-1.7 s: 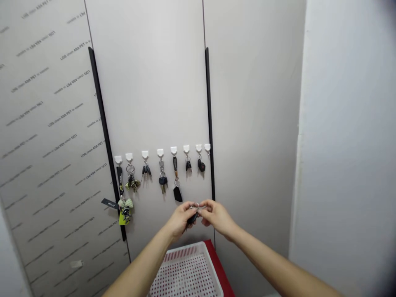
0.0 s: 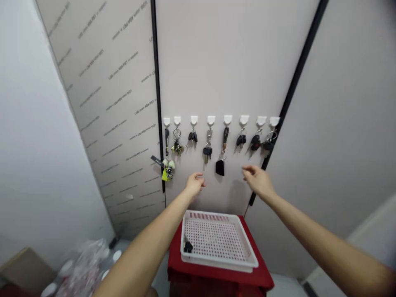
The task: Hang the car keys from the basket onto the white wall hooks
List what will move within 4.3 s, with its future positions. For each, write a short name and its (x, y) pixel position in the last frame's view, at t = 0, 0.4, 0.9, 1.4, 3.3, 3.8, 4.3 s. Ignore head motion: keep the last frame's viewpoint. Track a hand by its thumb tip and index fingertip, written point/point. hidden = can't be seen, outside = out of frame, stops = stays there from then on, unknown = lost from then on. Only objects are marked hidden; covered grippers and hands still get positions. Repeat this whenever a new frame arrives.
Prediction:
clear plastic bag with red print: (85, 266) (85, 266) (85, 266) (78, 260) (182, 222) (167, 228) (152, 233)
left hand: (205, 180)/(205, 176) (195, 189)/(195, 184) (125, 235)/(126, 227) (77, 266)/(79, 255) (136, 224)/(143, 217) unknown
right hand: (246, 172)/(243, 170) (203, 184)/(202, 187) (186, 220)/(189, 223) (162, 216)/(166, 219) unknown

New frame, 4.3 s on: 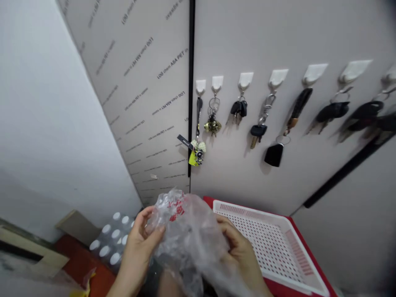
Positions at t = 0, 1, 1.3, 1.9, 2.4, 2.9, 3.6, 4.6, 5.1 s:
neon green car key with lanyard and charms: (197, 150) (197, 150) (197, 150) (197, 150) (197, 150) (197, 150) (197, 150) (195, 135) (184, 129)
bunch of brass keys on rings: (213, 123) (213, 123) (213, 123) (213, 123) (213, 123) (213, 123) (213, 123) (213, 109) (243, 141)
clear plastic bag with red print: (187, 241) (129, 223) (120, 222) (110, 236) (98, 251) (98, 251) (98, 251) hidden hidden
left hand: (164, 224)/(156, 209) (124, 224)/(121, 212) (115, 221)/(110, 215) (100, 242)/(105, 239) (130, 207)/(122, 199) (304, 64)/(307, 113) (271, 92)/(273, 130) (196, 96)/(196, 106) (194, 81)/(195, 90)
right hand: (204, 240)/(202, 237) (150, 227)/(152, 219) (159, 227)/(161, 224) (190, 252)/(191, 245) (249, 188)/(248, 203) outside/(354, 100) (322, 77)/(305, 120) (219, 95)/(215, 101) (240, 131)/(238, 138)

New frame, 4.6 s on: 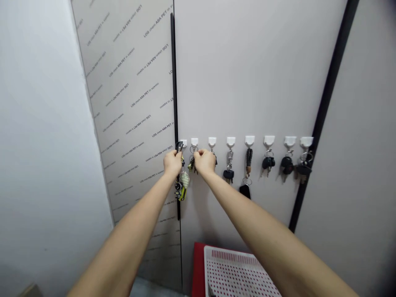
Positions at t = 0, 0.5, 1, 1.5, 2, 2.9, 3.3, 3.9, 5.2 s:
neon green car key with lanyard and charms: (182, 181) (172, 176) (201, 199) (237, 271) (233, 259) (227, 263) stops
bunch of brass keys on rings: (193, 163) (212, 190) (265, 294) outside outside outside outside outside hidden
small bunch of black-headed keys: (214, 158) (214, 158) (214, 158) (214, 158) (214, 158) (211, 159) (214, 155) (224, 138) hidden
black oval car key bunch: (286, 165) (286, 165) (286, 165) (286, 165) (292, 164) (310, 150) (269, 285) outside hidden
black car keys with large ring: (303, 167) (303, 167) (303, 167) (303, 167) (310, 163) (311, 153) (268, 282) (286, 295) (286, 295)
left hand: (181, 153)/(181, 160) (179, 144)/(180, 149) (203, 162)/(206, 165) (249, 250)/(250, 259) (239, 261)/(239, 251) (220, 160)/(212, 159) (215, 151)/(213, 157) (230, 129)/(226, 136) (235, 207)/(230, 202)
right hand: (196, 153)/(194, 156) (212, 179)/(212, 184) (255, 276)/(253, 283) (282, 239)/(274, 237) (290, 167)/(297, 163) (300, 160)/(294, 157) (273, 292)/(262, 284) (275, 168)/(277, 162) (257, 204)/(254, 196)

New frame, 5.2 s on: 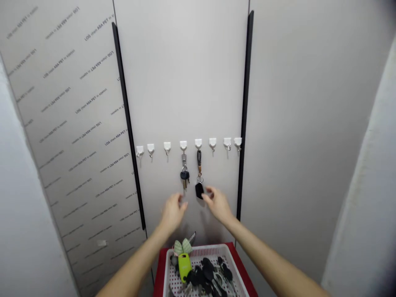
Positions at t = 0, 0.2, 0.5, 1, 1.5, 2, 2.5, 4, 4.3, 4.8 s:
keys with silver metal clip: (184, 174) (184, 170) (187, 165) (179, 151) (180, 138) (180, 151) hidden hidden hidden hidden
black fob with leather strap: (199, 182) (199, 181) (203, 173) (202, 176) (209, 161) (201, 191) (213, 202) outside stops
left hand: (185, 205)/(183, 201) (186, 173)/(181, 171) (185, 160)/(187, 163) (176, 142)/(176, 144) (178, 133)/(178, 135) (178, 143)/(179, 145) unknown
right hand: (204, 198)/(204, 192) (198, 173)/(198, 171) (200, 162)/(199, 163) (201, 158)/(202, 165) (202, 143)/(202, 150) (198, 178)/(197, 182) (206, 187)/(206, 191) (199, 179)/(198, 202) (197, 172)/(194, 197) (184, 236)/(186, 245)

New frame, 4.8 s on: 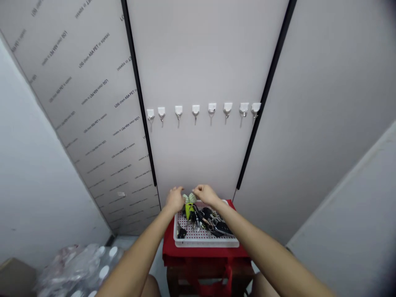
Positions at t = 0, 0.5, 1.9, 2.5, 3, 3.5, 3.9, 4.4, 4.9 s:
neon green car key with lanyard and charms: (189, 206) (189, 205) (180, 178) (163, 174) (141, 192) (149, 160) (155, 158) (152, 158) (158, 161)
left hand: (184, 197)/(185, 191) (184, 208)/(188, 196) (172, 165)/(169, 165) (156, 170)/(158, 161) (150, 143)/(151, 149) (146, 123)/(146, 124) (148, 118)/(149, 122) (146, 118)/(144, 120) (152, 128)/(150, 129)
right hand: (192, 190)/(194, 196) (192, 207)/(193, 211) (181, 178)/(181, 185) (163, 158)/(162, 163) (147, 141)/(145, 141) (143, 115)/(148, 119) (143, 114)/(146, 115) (146, 113)/(146, 114) (150, 120)/(150, 122)

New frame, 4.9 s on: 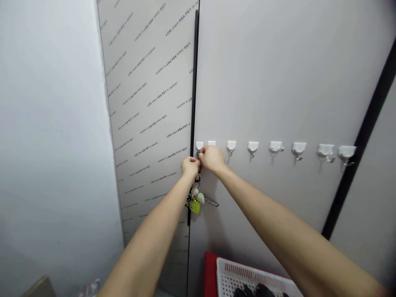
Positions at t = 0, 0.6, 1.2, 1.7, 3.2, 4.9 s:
black fob with leather strap: outside outside outside outside (213, 169) hidden
left hand: (199, 161)/(198, 162) (210, 219)/(212, 215) outside outside (218, 181)/(216, 182) unknown
right hand: (201, 154)/(199, 156) (237, 241)/(231, 238) outside outside (215, 163)/(213, 164) outside

